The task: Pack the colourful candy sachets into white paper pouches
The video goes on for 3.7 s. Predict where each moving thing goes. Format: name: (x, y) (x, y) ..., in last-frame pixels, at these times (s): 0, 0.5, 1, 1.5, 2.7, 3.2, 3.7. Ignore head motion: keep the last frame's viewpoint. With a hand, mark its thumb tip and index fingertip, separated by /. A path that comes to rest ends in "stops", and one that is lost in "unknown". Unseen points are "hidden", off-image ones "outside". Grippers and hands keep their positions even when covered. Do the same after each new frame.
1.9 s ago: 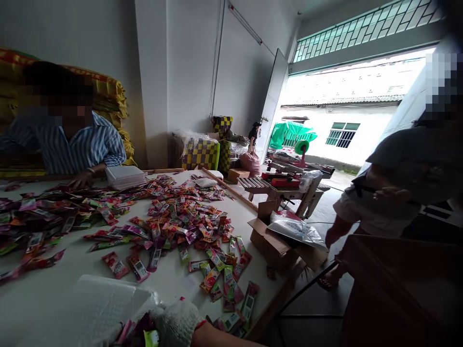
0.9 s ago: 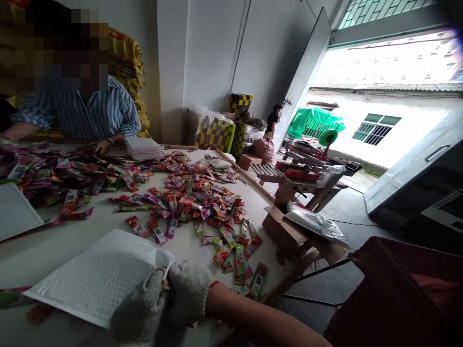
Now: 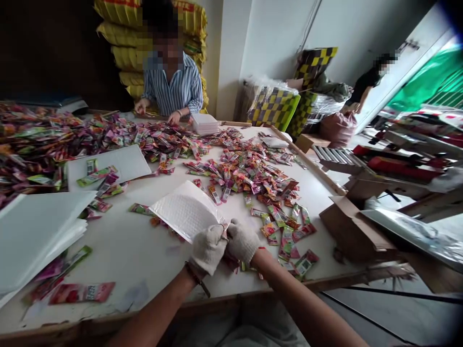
white padded pouch: (184, 210) (177, 223) (225, 210) (228, 192) (203, 226) (198, 223) (207, 221)
bunch of colourful candy sachets: (229, 247) (227, 232) (230, 191) (230, 179) hidden hidden hidden
left hand: (224, 230)/(226, 234) (220, 215)/(221, 220) unknown
right hand: (226, 238)/(227, 239) (228, 221)/(226, 219) (238, 202)/(236, 204) (255, 186)/(261, 193) unknown

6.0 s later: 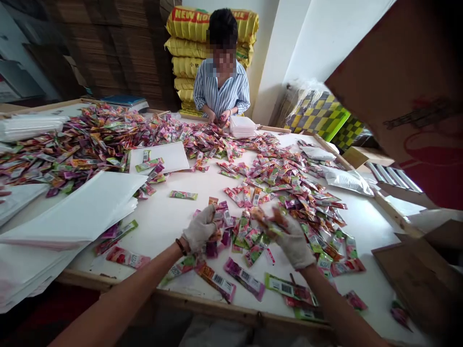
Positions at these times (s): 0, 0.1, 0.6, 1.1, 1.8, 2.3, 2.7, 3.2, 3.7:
bunch of colourful candy sachets: hidden hidden hidden hidden hidden hidden (240, 265) (261, 284) (235, 254)
left hand: (222, 223)/(224, 207) (217, 231)/(221, 208) (221, 254)/(220, 250) (229, 212)/(227, 209) (220, 244)/(220, 239) (203, 229)/(202, 226) (226, 268)/(228, 269) (247, 297)/(252, 292) (226, 257)/(225, 246)
right hand: (273, 230)/(269, 215) (280, 235)/(277, 217) (271, 274)/(268, 248) (246, 226)/(250, 230) (256, 279)/(247, 270) (237, 234)/(236, 220) unknown

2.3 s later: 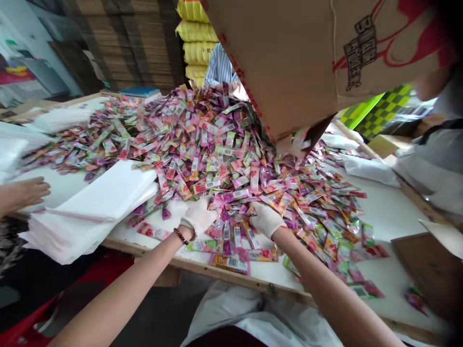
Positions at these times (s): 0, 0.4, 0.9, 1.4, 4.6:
bunch of colourful candy sachets: hidden (254, 241) (273, 260) (248, 234) (285, 230)
left hand: (219, 210)/(217, 207) (241, 243)/(243, 244) (260, 269)/(265, 265) (240, 236)/(239, 227) (288, 231)/(284, 232)

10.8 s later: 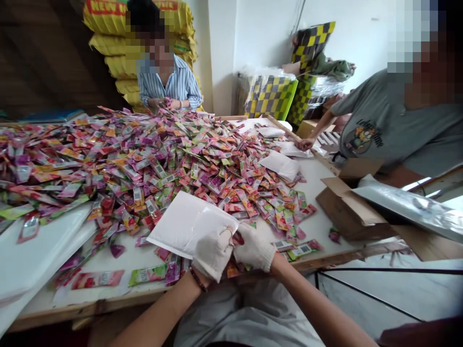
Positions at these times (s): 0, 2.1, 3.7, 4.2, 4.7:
bunch of colourful candy sachets: (235, 249) (230, 144) hidden hidden hidden
white padded pouch: (190, 227) (231, 184) (218, 273) (217, 263) (280, 156)
adhesive backing strip: hidden hidden hidden (225, 322) outside
left hand: (228, 238)/(233, 232) (205, 158)/(201, 161) (228, 336)/(224, 344) (224, 299)/(224, 332) (163, 304)/(164, 309)
right hand: (230, 243)/(226, 233) (247, 153)/(263, 156) unknown

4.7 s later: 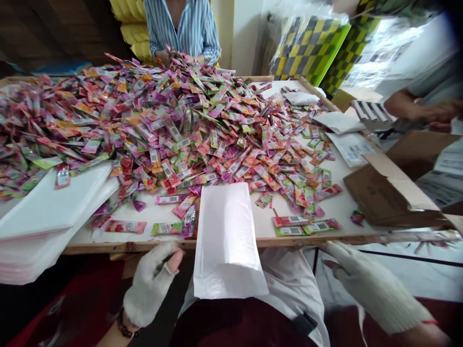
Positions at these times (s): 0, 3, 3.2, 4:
left hand: (182, 252)/(183, 256) (201, 211)/(207, 174) (255, 185)/(252, 175) (232, 206)/(231, 206)

